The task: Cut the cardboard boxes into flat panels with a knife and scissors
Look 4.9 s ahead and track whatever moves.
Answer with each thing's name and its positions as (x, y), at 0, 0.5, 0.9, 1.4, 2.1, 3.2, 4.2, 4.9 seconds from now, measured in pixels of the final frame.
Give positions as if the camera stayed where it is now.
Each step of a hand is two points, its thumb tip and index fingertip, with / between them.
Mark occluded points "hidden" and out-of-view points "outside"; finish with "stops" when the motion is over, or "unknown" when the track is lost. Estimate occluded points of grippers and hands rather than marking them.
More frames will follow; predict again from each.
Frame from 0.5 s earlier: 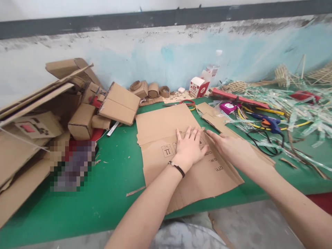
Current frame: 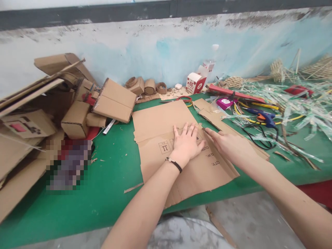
yellow utility knife: (209, 134) (211, 136) (213, 138) (214, 140) (219, 146) (228, 158) (240, 174) (245, 182)
right hand: (216, 139)/(207, 129) (219, 142)/(209, 131) (220, 145)/(210, 133) (222, 147)/(212, 134) (227, 152)/(216, 140) (246, 171)/(226, 154) (262, 193)/(238, 169) (274, 206)/(246, 176)

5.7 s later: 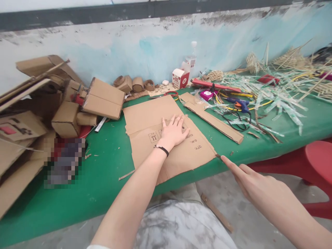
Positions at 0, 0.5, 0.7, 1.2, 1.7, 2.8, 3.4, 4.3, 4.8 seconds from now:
large printed cardboard sheet: (165, 138) (165, 139) (166, 140) (161, 144) (153, 150) (154, 148) stops
yellow utility knife: (223, 160) (223, 161) (223, 162) (204, 124) (199, 119) (193, 115) (186, 130) stops
left hand: (190, 128)/(185, 118) (189, 129)/(184, 118) (189, 129)/(185, 118) (182, 135)/(179, 123) (178, 145)/(176, 130) (182, 135)/(177, 122) (177, 132)/(177, 125) stops
right hand: (250, 178)/(225, 158) (252, 180)/(225, 158) (253, 181)/(225, 161) (210, 128)/(200, 119) (181, 126)/(179, 128) (192, 118)/(191, 114) (190, 131)/(183, 128) (187, 131)/(182, 126) (186, 131)/(183, 125)

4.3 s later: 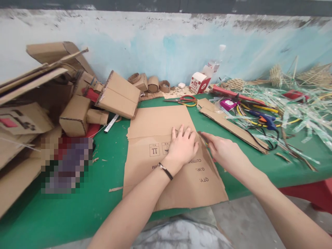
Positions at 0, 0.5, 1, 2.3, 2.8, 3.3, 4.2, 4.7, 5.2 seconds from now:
large printed cardboard sheet: (169, 154) (168, 155) (168, 155) (225, 128) outside (167, 173) (164, 172) stops
yellow utility knife: (206, 140) (205, 139) (208, 138) (297, 145) hidden (203, 140) (189, 124) stops
right hand: (209, 143)/(201, 135) (207, 142)/(201, 134) (212, 142)/(206, 133) (261, 140)/(234, 130) unknown

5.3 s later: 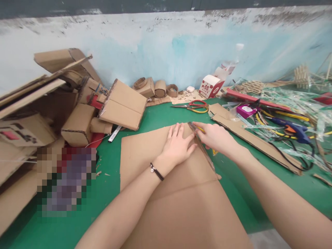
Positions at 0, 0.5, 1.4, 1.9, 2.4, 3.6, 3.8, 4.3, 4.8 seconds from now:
yellow utility knife: (201, 132) (201, 132) (200, 133) (200, 134) (201, 135) (205, 141) (205, 141) (207, 146) (208, 147)
left hand: (196, 146)/(194, 134) (196, 145)/(194, 135) (195, 144)/(189, 131) stops
right hand: (198, 130)/(193, 125) (198, 129)/(194, 124) (195, 128)/(192, 125) (197, 130)/(192, 125) (198, 132)/(193, 126) (202, 138)/(197, 131) (202, 139)/(197, 132) (206, 144)/(201, 135) (207, 147)/(202, 136)

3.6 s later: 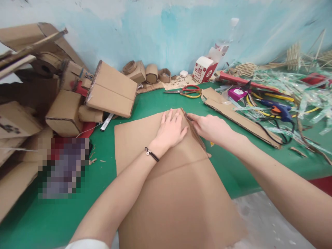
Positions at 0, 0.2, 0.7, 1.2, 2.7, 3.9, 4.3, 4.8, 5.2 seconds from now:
yellow utility knife: (196, 124) (197, 125) (198, 129) (199, 130) (204, 138) (201, 132) (199, 131) (201, 136) (203, 139)
left hand: (187, 127)/(181, 115) (187, 127)/(181, 115) (186, 127)/(181, 115) (187, 127)/(181, 115) (187, 127)/(182, 115) (186, 126)/(188, 116) stops
right hand: (193, 122)/(189, 116) (193, 123)/(189, 117) (197, 128)/(193, 119) (198, 130)/(193, 121) (205, 140)/(200, 130) (200, 130)/(194, 123) (199, 130)/(194, 124) (202, 136)/(197, 128) (204, 140)/(199, 131)

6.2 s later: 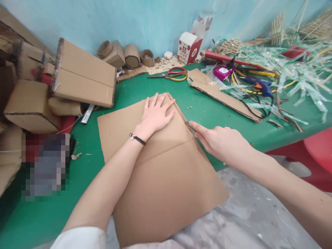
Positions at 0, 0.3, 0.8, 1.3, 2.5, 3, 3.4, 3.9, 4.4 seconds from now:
large printed cardboard sheet: (154, 158) hidden hidden hidden (157, 160) (156, 158) (147, 159) (139, 156) (144, 153)
yellow utility knife: (193, 129) (195, 133) (198, 139) (201, 144) (207, 112) (219, 107) stops
thin cardboard strip: hidden hidden hidden hidden (183, 118) (181, 115) (184, 109) (197, 73) hidden
right hand: (197, 135)/(191, 123) (201, 139)/(194, 127) (208, 148)/(197, 133) (214, 155)/(200, 137) (203, 119)/(201, 114) (184, 120)/(183, 117) (171, 91)/(171, 98) (193, 69)/(192, 76) (175, 71)/(165, 78)

